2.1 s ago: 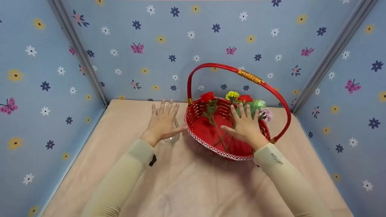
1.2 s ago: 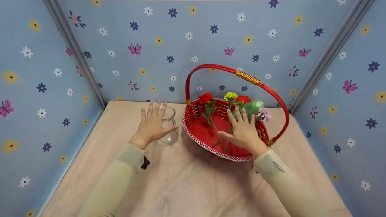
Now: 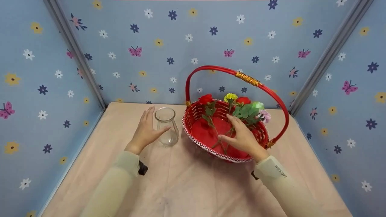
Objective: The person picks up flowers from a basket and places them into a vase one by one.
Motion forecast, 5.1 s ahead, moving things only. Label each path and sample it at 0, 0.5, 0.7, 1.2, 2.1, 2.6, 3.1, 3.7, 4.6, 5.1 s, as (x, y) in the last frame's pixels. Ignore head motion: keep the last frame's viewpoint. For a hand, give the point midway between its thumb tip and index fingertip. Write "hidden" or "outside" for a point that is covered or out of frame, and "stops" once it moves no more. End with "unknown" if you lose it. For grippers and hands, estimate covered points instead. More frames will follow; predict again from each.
left hand: (158, 114) (156, 116) (155, 117) (156, 121) (158, 123) (159, 125) (159, 126) stops
right hand: (218, 122) (218, 126) (218, 128) (216, 135) (214, 147) (214, 153) stops

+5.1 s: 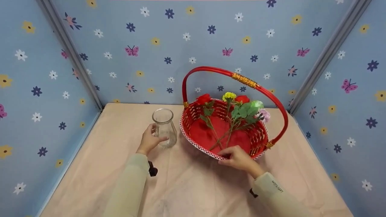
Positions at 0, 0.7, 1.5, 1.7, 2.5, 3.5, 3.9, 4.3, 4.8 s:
clear glass vase: (164, 128) (164, 131) (168, 137) (169, 139) (176, 148) (181, 157) stops
left hand: (159, 128) (160, 130) (163, 137) (165, 139) (172, 147) (176, 154) stops

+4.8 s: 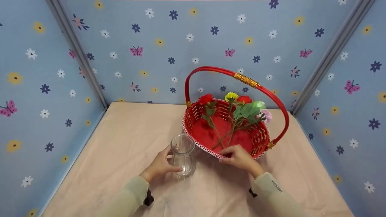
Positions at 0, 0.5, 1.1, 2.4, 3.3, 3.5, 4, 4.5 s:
right hand: (214, 155) (214, 155) (213, 155) (213, 153) (215, 145) (216, 143) (218, 136) (222, 127)

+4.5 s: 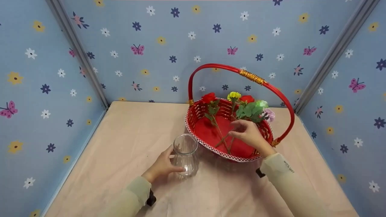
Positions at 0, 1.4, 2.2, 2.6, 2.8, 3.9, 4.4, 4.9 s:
right hand: (225, 126) (231, 117) (230, 110) (229, 111) (228, 108) (226, 111) (226, 112) (224, 113)

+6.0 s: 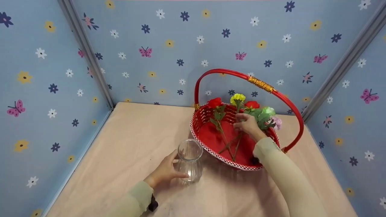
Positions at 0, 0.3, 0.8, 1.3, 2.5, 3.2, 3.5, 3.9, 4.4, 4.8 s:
yellow carnation with stem: (238, 108) (236, 106) (235, 103) (232, 104) (229, 108) (223, 106) (220, 103) (216, 99) (210, 97) (204, 100)
right hand: (231, 116) (232, 115) (231, 118) (231, 118) (228, 125) (221, 126) (216, 123) (211, 120) (203, 118) (196, 121)

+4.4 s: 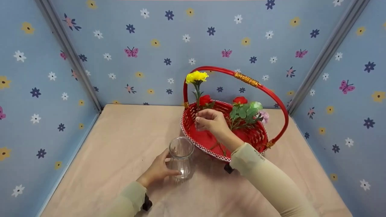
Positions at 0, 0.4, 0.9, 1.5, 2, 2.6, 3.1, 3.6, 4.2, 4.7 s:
yellow carnation with stem: (198, 94) (192, 98) (184, 107) (174, 120) (173, 126) (175, 142) stops
right hand: (192, 115) (186, 119) (180, 126) (175, 135) (175, 139) (180, 138) (192, 135) (201, 133) (213, 131) (220, 132)

